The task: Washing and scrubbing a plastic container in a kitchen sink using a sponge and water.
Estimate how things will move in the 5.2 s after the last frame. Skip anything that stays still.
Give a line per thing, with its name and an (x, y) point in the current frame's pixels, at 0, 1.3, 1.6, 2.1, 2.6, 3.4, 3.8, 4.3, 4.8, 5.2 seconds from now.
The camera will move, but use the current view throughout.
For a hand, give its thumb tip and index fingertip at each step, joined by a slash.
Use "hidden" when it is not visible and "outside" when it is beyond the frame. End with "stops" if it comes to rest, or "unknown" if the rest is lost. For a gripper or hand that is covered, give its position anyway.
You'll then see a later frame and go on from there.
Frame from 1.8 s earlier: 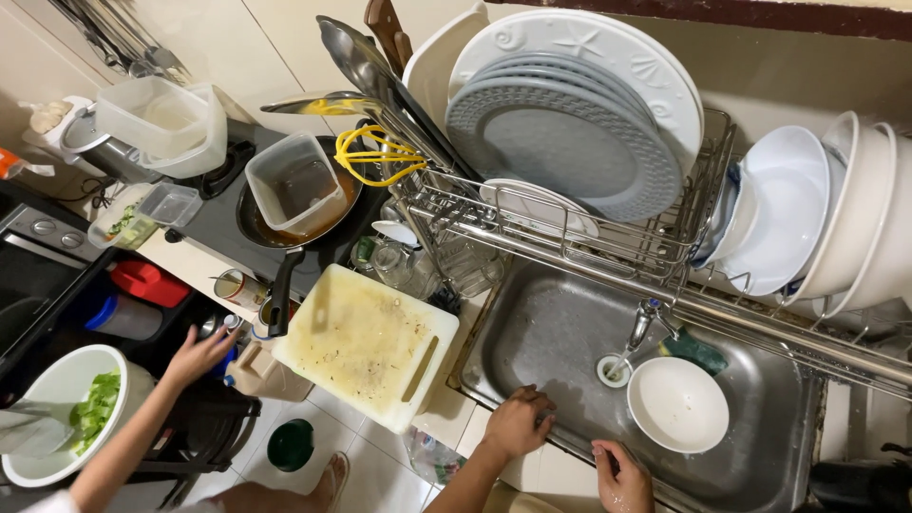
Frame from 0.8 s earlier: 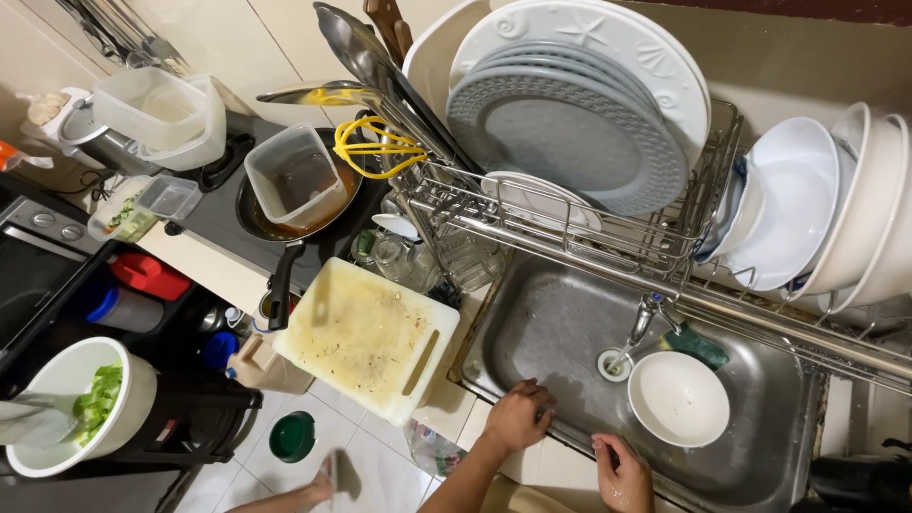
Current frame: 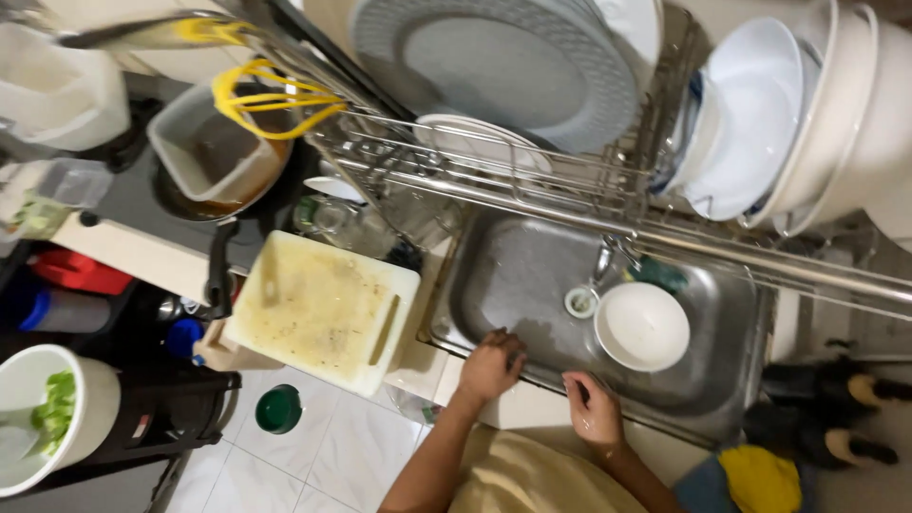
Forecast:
white bowl: (641, 326) (571, 303) (591, 310) (564, 292) (587, 299) (509, 266) (529, 311) (590, 350) (612, 351) (554, 331)
yellow and green sponge: (657, 272) (657, 272) (657, 272) (657, 272) (657, 272) (657, 272) (644, 284) (676, 307) (608, 333) (554, 340)
left hand: (522, 359)/(523, 346) (554, 317)/(524, 289) (567, 322)/(550, 270) (523, 314)/(550, 272) (543, 306)/(543, 273) (490, 293)/(488, 250) (501, 328)/(492, 297) (562, 364)/(554, 328) (595, 329)/(580, 317) (535, 325)/(522, 306)
right hand: (570, 382)/(565, 378) (578, 332)/(594, 318) (603, 317)/(613, 307) (564, 300)/(583, 286) (589, 315)/(587, 309) (660, 302)/(675, 275) (637, 303)/(653, 272) (669, 302)/(679, 309) (611, 342)/(623, 324) (558, 365)/(567, 357)

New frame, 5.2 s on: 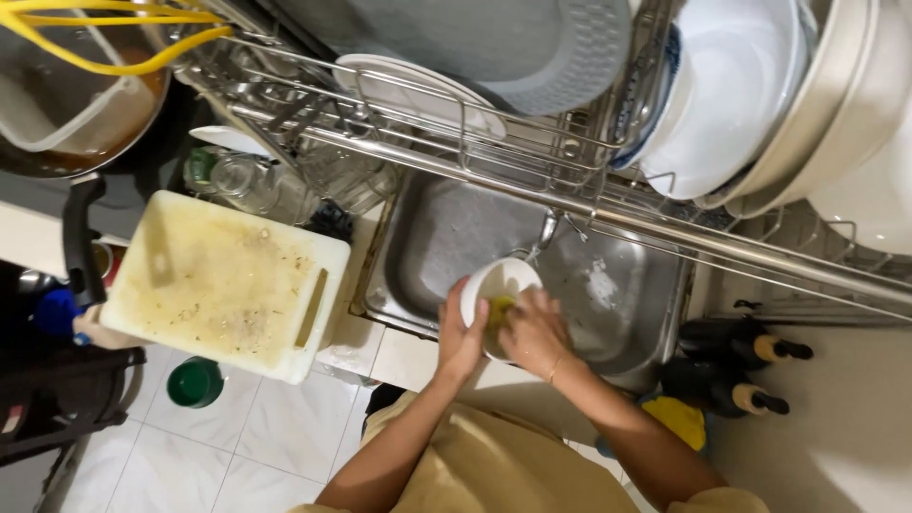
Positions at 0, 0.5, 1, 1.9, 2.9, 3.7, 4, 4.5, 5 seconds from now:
white bowl: (500, 302) (456, 283) (453, 269) (453, 269) (444, 271) (451, 301) (471, 269) (511, 272) (492, 265)
yellow and green sponge: (500, 312) (456, 287) (451, 300) (452, 303) (471, 294) (517, 302) (536, 305) (737, 247) (724, 247)
left hand: (481, 297)/(467, 276) (436, 281)/(420, 258) (429, 268)/(413, 245) (422, 269)/(411, 244) (397, 268)/(394, 251) (436, 283)/(418, 278) (434, 258)/(430, 247) (487, 280)/(474, 261) (463, 265)/(484, 227)
right hand: (501, 332)/(510, 323) (467, 292)/(458, 269) (444, 312)/(442, 302) (430, 296)/(425, 291) (457, 312)/(454, 295) (497, 240)/(453, 261) (524, 281)/(519, 284) (636, 279)/(671, 262) (501, 233)/(503, 245)

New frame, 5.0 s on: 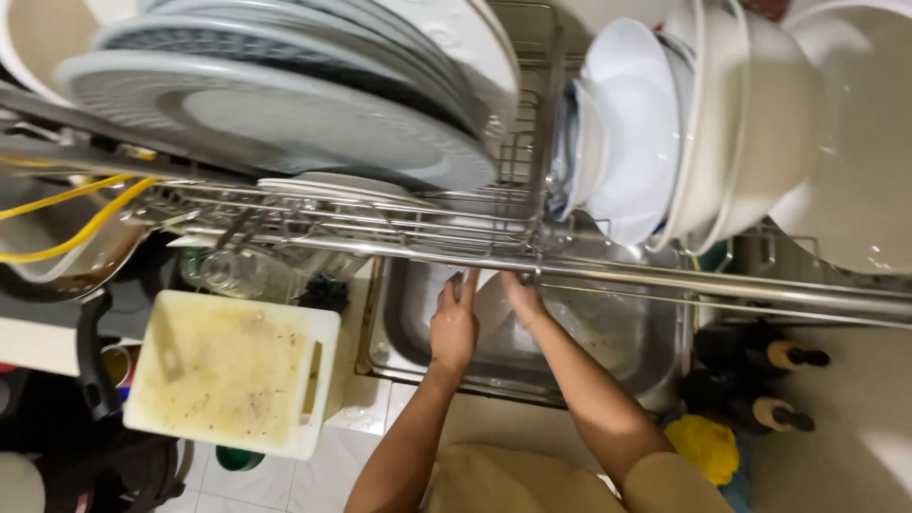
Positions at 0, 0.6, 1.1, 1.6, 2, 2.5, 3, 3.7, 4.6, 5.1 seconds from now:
white bowl: (492, 302) (503, 286) (539, 301) (507, 296) (513, 292) (525, 293) (508, 294) (497, 290) (558, 323) (574, 360)
left hand: (460, 309)/(473, 269) (523, 325)/(526, 293) (523, 268)/(502, 264) (497, 274)/(465, 273) (489, 265)/(471, 260) (477, 280)/(503, 293) (496, 316)/(468, 281) (467, 295)/(461, 257) (527, 338)/(516, 314) (503, 350)/(503, 334)
right hand: (496, 267)/(503, 276) (532, 274)/(515, 273) (575, 277)/(555, 275) (508, 296)/(528, 265) (566, 279)/(552, 267) (562, 273)/(548, 278) (520, 311)/(533, 291) (504, 280)/(507, 287) (582, 351)/(588, 292) (598, 369)/(585, 336)

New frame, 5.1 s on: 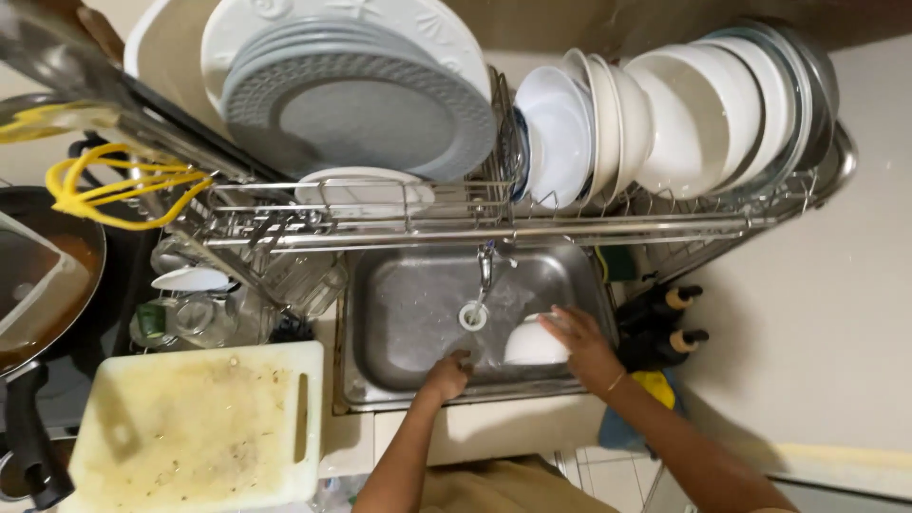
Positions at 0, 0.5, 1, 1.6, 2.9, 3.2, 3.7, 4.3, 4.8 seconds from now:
white bowl: (539, 342) (685, 298) (722, 137) (676, 123) hidden hidden hidden hidden hidden
translucent square plastic container: (26, 285) (26, 285) (26, 285) (26, 285) (26, 285) outside outside outside outside
left hand: (471, 364)/(466, 353) (458, 380)/(469, 369) (458, 405)/(467, 389) (454, 401)/(461, 389) (75, 339)/(36, 325) outside outside outside outside
right hand: (558, 345)/(543, 319) (715, 379)/(758, 334) (692, 248)/(741, 182) (607, 214)/(644, 144) (463, 384)/(453, 369) (488, 399)/(483, 386) (489, 400)/(482, 391) stops

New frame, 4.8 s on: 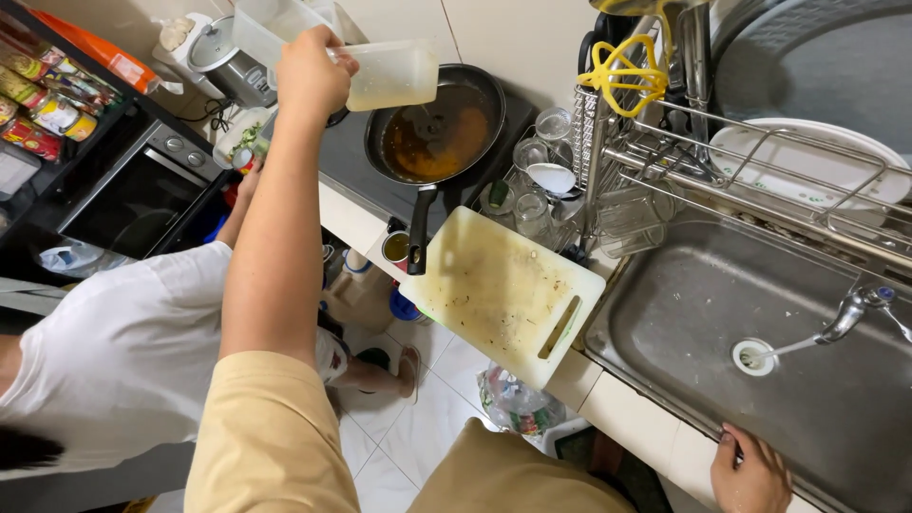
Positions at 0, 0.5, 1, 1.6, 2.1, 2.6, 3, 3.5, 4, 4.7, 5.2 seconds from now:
translucent square plastic container: (385, 76) (389, 75) (389, 77) (403, 98) (361, 99) (374, 126) (525, 297) (717, 329) (822, 351) (808, 318) (821, 345)
left hand: (340, 60)/(340, 55) (348, 60)/(343, 53) (348, 63)/(344, 63) (373, 122)/(368, 126) (348, 160)/(363, 165) (381, 212)/(386, 221) (453, 384)/(470, 353) (648, 340)/(654, 351) (736, 332)/(733, 348) (727, 309)/(736, 326) (729, 325)/(741, 340)
right hand: (734, 438)/(726, 428) (733, 441)/(725, 428) (731, 441)/(726, 428) (732, 440)/(726, 427) (735, 441)/(730, 427) (736, 440)/(730, 425) (742, 436)/(736, 419) (834, 456)/(827, 433) outside outside outside

